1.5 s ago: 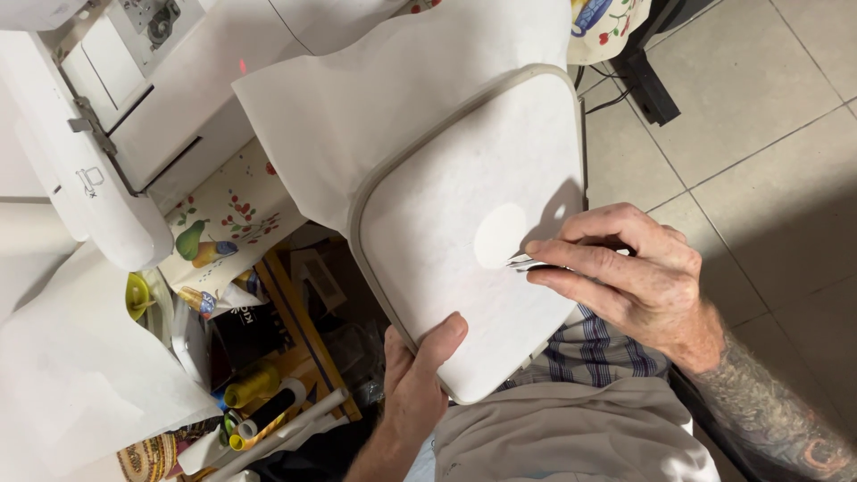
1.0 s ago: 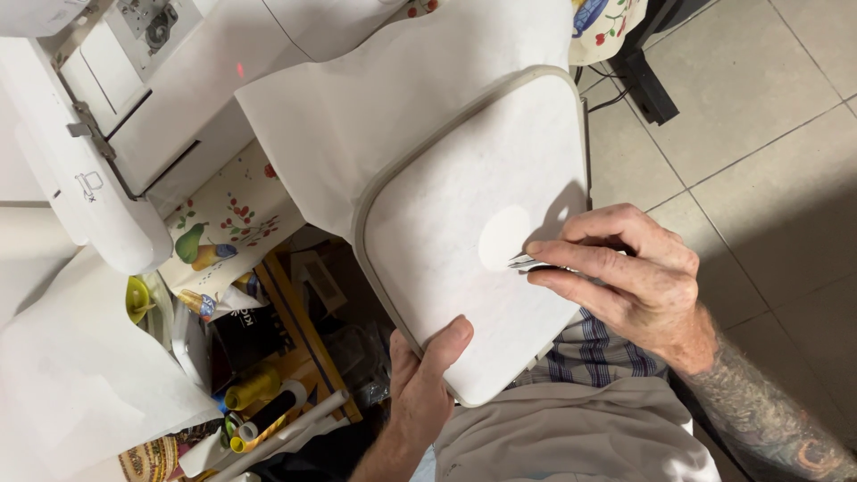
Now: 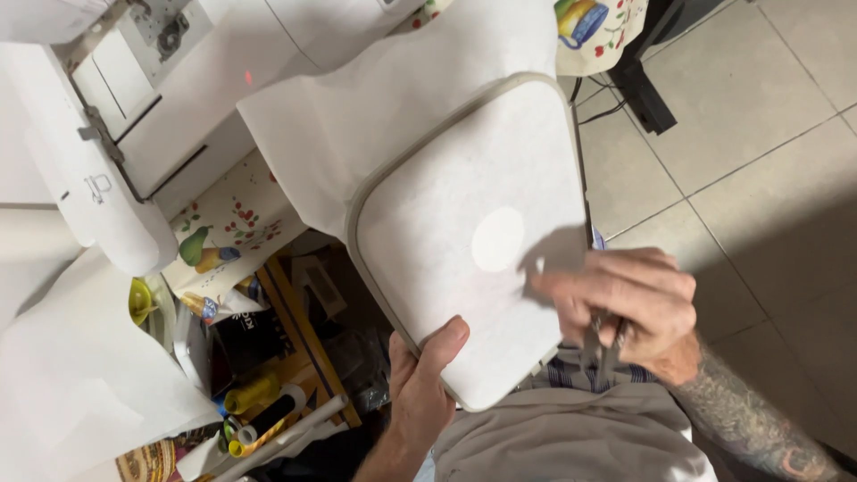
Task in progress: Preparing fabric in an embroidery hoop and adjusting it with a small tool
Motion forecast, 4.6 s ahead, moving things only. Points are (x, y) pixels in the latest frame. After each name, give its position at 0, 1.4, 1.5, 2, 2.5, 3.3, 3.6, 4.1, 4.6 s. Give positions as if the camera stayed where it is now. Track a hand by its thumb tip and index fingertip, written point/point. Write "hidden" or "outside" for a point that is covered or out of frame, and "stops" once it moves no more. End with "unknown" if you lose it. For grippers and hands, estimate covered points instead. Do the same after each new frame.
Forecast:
embroidery hoop with white stabilizer: (471, 241) (404, 284) (421, 271) (440, 258) (453, 253) (486, 286) stops
small metal thread snips: (605, 345) (440, 41) (440, 41) (440, 41) (440, 41) hidden hidden hidden hidden
left hand: (459, 332)/(450, 296) (351, 334)/(347, 307) (364, 314)/(351, 296) (387, 287)/(366, 275) (345, 276)/(361, 255) (518, 356)/(531, 344) (489, 348)/(495, 350) (498, 344)/(496, 347) (492, 337)/(490, 344)
right hand: (563, 312)/(549, 288) (500, 240)/(509, 247) (498, 274)/(490, 236) (510, 273)/(527, 203) (536, 283)/(554, 213) (536, 224)/(507, 208) (516, 229)/(502, 219) (510, 344)/(506, 338) (505, 335)/(507, 334)

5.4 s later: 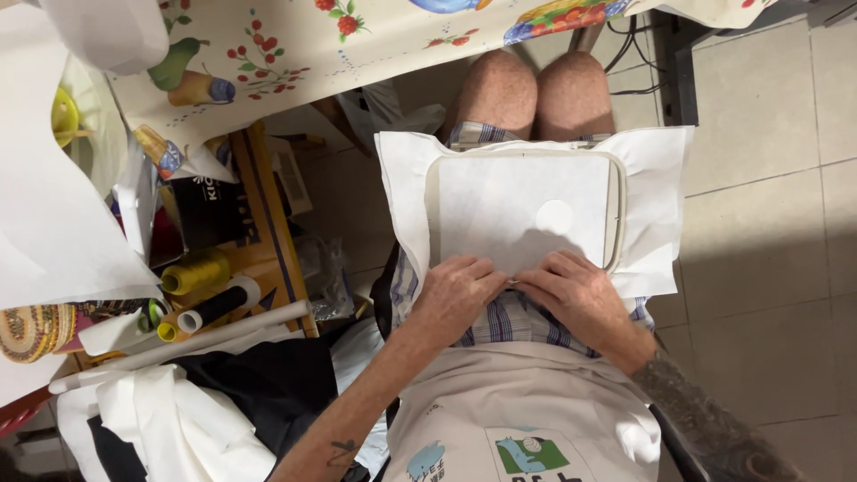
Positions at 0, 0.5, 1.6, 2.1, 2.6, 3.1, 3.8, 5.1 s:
left hand: (506, 277)/(494, 289) (429, 254)/(424, 236) (419, 210)/(416, 201) (425, 230)/(429, 232) (421, 234)/(421, 233) (425, 228)/(428, 229) (404, 238)/(405, 252) (419, 232)/(413, 235)

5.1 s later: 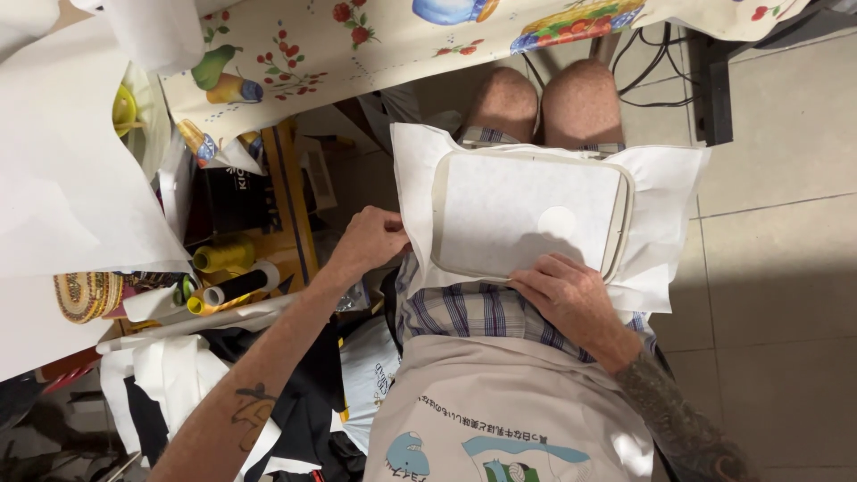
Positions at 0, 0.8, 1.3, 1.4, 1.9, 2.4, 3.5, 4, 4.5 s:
embroidery hoop with white stabilizer: (530, 217) (532, 218) (512, 189) (477, 157) (330, 25) outside outside outside outside
left hand: (425, 231)/(421, 234) (495, 173)/(505, 149) (406, 162)/(407, 146) (351, 167)/(351, 149) (242, 77)/(233, 72) outside outside outside outside
right hand: (515, 280)/(515, 280) (517, 288)/(519, 282) (564, 302)/(584, 274) (592, 280)/(664, 205) (463, 141)/(478, 30) (457, 71)/outside outside outside outside

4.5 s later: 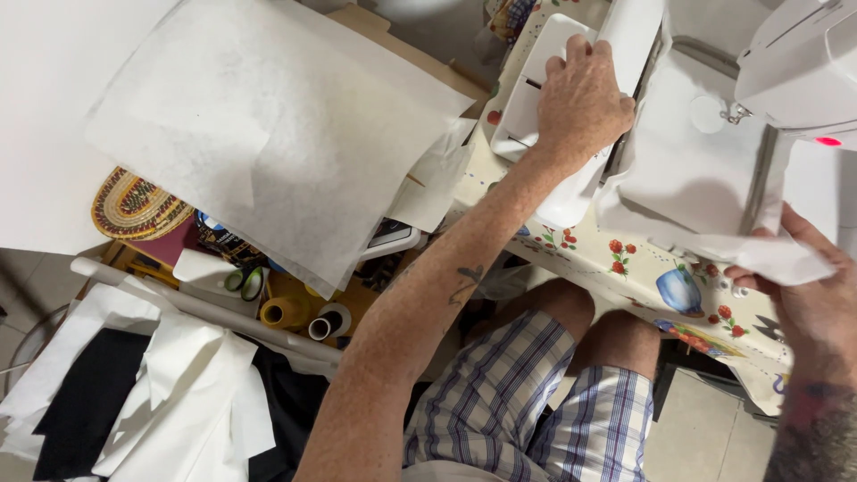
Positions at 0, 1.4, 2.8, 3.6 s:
white fabric scraps: (181, 399) (188, 419) outside outside
black fabric piece: (288, 404) (288, 404) (212, 402) (215, 418)
left hand: (627, 102)/(605, 63) (97, 450)/(71, 435) outside outside
right hand: (761, 234)/(770, 202) (530, 296)/(509, 274) (250, 374)/(248, 373) outside/(233, 472)

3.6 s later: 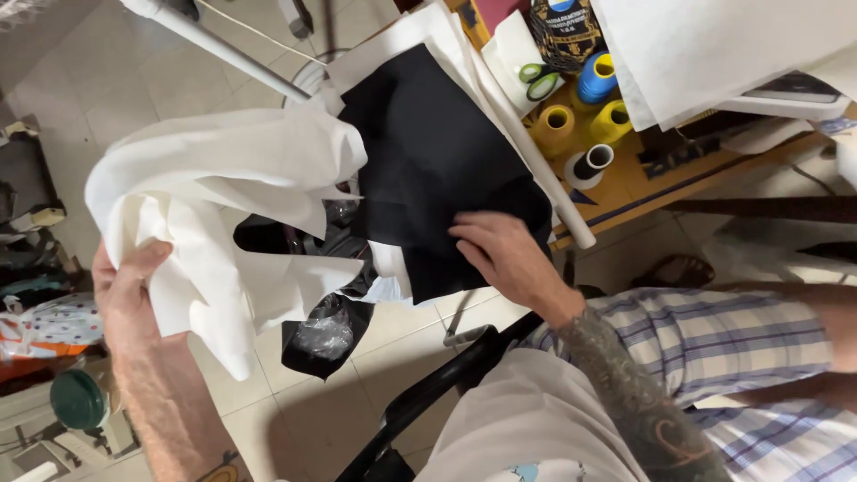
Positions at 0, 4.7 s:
white fabric scraps: (221, 221) (695, 419)
black fabric piece: (449, 181) outside
left hand: (160, 252)/(146, 217) outside
right hand: (465, 238)/(458, 223) outside

